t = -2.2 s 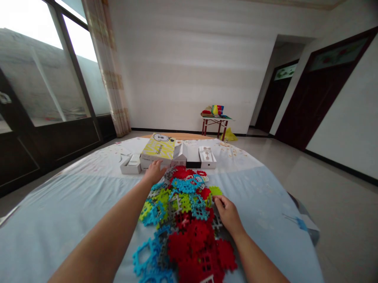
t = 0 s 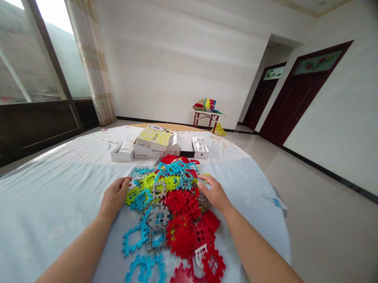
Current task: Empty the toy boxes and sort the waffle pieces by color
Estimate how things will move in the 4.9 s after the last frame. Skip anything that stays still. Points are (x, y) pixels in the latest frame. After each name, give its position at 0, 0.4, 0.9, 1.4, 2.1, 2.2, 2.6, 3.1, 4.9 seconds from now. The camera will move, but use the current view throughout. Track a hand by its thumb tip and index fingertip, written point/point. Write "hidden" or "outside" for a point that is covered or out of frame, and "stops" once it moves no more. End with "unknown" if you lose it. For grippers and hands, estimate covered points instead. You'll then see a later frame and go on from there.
solid lime green waffle piece: (206, 177) (206, 176) (206, 181) (206, 187) (217, 169) (213, 176) (213, 176) (230, 165) (232, 166)
right hand: (199, 185)/(197, 178) (202, 175)/(202, 169) (195, 176)/(188, 171) (213, 175)/(208, 173) (216, 172)/(217, 169) (214, 175)/(214, 171) (213, 182)/(212, 173) (231, 168)/(232, 159) (216, 196)/(216, 189)

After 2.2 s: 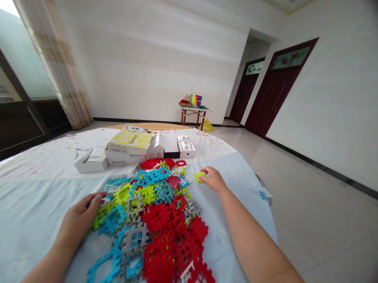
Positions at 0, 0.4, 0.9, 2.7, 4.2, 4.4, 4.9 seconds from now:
solid lime green waffle piece: (200, 177) (201, 177) (218, 163) stops
red waffle frame piece: (181, 164) (181, 164) (181, 164) (181, 164) (181, 164) (181, 163) (195, 161)
right hand: (201, 176)/(201, 172) (200, 183)/(199, 174) (219, 166)/(219, 157) (204, 199)/(203, 191) (187, 168)/(185, 164) (182, 165)/(183, 162) (198, 157)/(197, 163)

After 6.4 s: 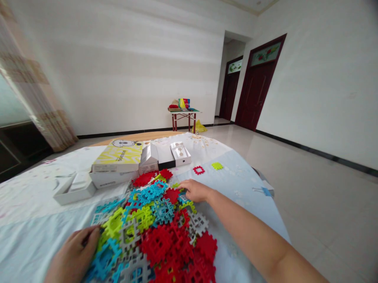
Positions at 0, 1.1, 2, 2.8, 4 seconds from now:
solid blue waffle piece: (184, 199) (184, 199) (184, 199) (190, 197) (198, 195)
small white window piece: hidden (198, 187) (208, 198) stops
right hand: (187, 194)/(176, 192) (196, 193)/(192, 186) (215, 176)/(215, 170) (192, 197)/(189, 191) (196, 200)/(195, 191)

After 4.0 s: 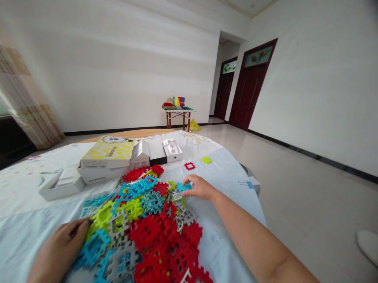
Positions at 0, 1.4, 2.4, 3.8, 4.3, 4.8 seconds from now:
solid blue waffle piece: (184, 187) (212, 172) stops
solid red waffle piece: (161, 189) (161, 189) (182, 187) (189, 166) stops
lime green waffle frame piece: (171, 186) (171, 186) (171, 186) (171, 186) (172, 185) (173, 178)
right hand: (185, 194)/(184, 185) (172, 193)/(167, 185) (182, 194)/(181, 182) (182, 179)/(179, 175) (172, 190)/(170, 183) (180, 181)/(172, 174)

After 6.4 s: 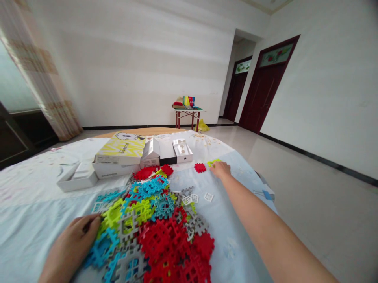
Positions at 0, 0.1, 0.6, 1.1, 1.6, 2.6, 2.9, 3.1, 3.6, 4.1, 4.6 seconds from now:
small white lattice piece: hidden hidden hidden (178, 189) (206, 188) (207, 191) stops
right hand: (212, 167)/(213, 167) (213, 167)/(214, 165) (193, 179)/(190, 176) (182, 190)/(180, 191) (209, 183)/(204, 181) (201, 192)/(194, 188) (211, 183)/(206, 179) (208, 185)/(201, 183) (191, 192)/(184, 189) (194, 188)/(189, 187) (207, 186)/(201, 181)

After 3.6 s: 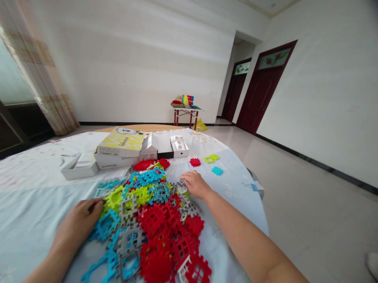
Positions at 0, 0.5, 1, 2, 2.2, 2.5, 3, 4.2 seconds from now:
grey waffle piece: (181, 182) (181, 182) (181, 182) (196, 171) (203, 167) (224, 169) (229, 178) hidden
right hand: (186, 183)/(179, 180) (188, 179)/(183, 178) (200, 178)/(195, 173) (199, 174)/(198, 169) (208, 171)/(207, 165) (226, 172)/(221, 166) (227, 180)/(225, 175) (218, 173)/(218, 172)

